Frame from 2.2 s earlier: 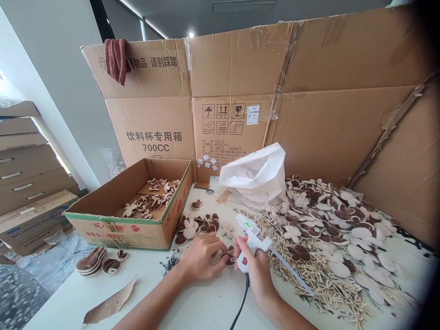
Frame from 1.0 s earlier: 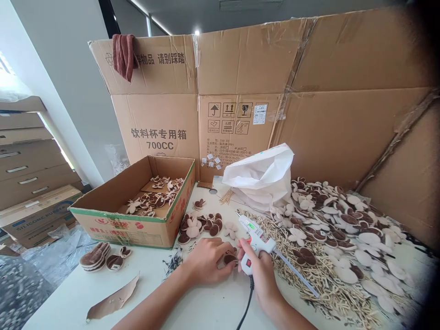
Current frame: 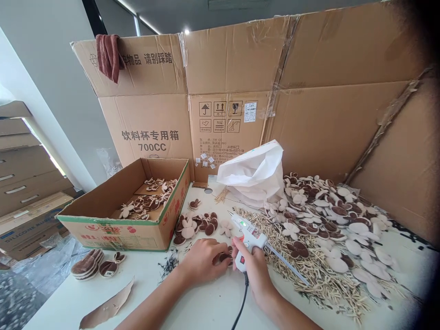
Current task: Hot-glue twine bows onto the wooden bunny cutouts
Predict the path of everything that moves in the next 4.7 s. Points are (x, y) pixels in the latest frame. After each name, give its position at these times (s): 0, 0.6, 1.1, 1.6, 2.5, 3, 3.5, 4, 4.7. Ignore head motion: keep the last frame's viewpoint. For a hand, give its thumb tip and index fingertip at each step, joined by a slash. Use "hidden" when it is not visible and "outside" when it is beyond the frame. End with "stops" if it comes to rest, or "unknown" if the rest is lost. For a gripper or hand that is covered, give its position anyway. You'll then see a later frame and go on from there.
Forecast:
brown and cream bunny cutout: (224, 257) (224, 257) (222, 256) (222, 258) (222, 259) (224, 259) (224, 258) (227, 257) (225, 267)
left hand: (226, 259)/(227, 260) (226, 257)/(227, 259) (224, 255)/(227, 259) (224, 257)/(227, 260) (225, 256)/(223, 264) (226, 258)/(223, 265) (228, 261)/(225, 265) (232, 271)/(228, 247) (235, 281)/(228, 261)

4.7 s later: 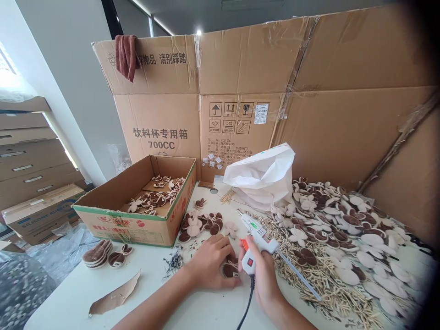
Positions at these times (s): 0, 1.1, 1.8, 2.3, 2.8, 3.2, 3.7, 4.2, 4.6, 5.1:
white hot glue gun: (256, 241) (254, 244) (253, 243) (251, 242) (253, 243) (252, 243) (251, 243) (249, 245) (246, 246) (244, 247)
brown and cream bunny cutout: (230, 268) (72, 221) hidden hidden hidden hidden hidden hidden hidden hidden
left hand: (240, 282)/(233, 262) (114, 200)/(112, 201) (216, 225)/(215, 225) (214, 229)/(218, 224) (212, 216)/(213, 221) (214, 219)/(210, 221) (215, 223)/(214, 224) (215, 223)/(210, 220) stops
right hand: (247, 235)/(246, 258) (248, 237)/(239, 251) (245, 236)/(238, 250) (244, 235)/(237, 249) (242, 237)/(239, 250) (241, 238)/(237, 249) (240, 238)/(237, 249) (240, 238)/(235, 244) (239, 242)/(237, 260) (236, 243)/(232, 259)

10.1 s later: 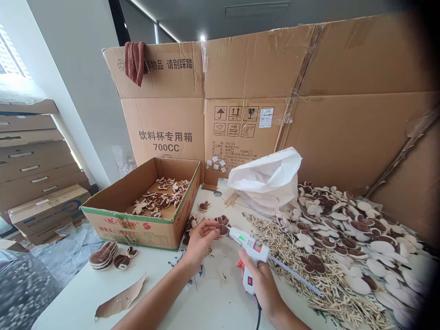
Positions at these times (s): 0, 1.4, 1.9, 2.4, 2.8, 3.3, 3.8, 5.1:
white hot glue gun: (251, 250) hidden (252, 276) (261, 261) (259, 249) (255, 251) stops
brown and cream bunny cutout: (219, 229) hidden (229, 245) stops

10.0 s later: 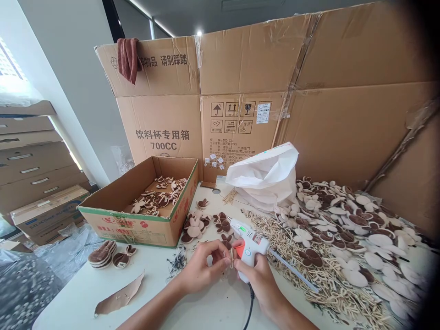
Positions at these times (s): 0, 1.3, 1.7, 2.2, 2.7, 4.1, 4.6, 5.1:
small twine bow: (232, 258) (239, 249) (232, 252) (232, 253) (233, 251) (233, 257) (232, 254) (232, 253)
left hand: (232, 258)/(230, 263) (215, 235)/(210, 249) (231, 259)/(229, 256) (228, 253)/(228, 262) (206, 228)/(206, 239) (233, 258)/(230, 251) (227, 252)/(226, 253) (229, 251)/(223, 260)
right hand: (234, 257)/(235, 245) (239, 247)/(242, 239) (236, 252)/(238, 244) (233, 255)/(236, 245) stops

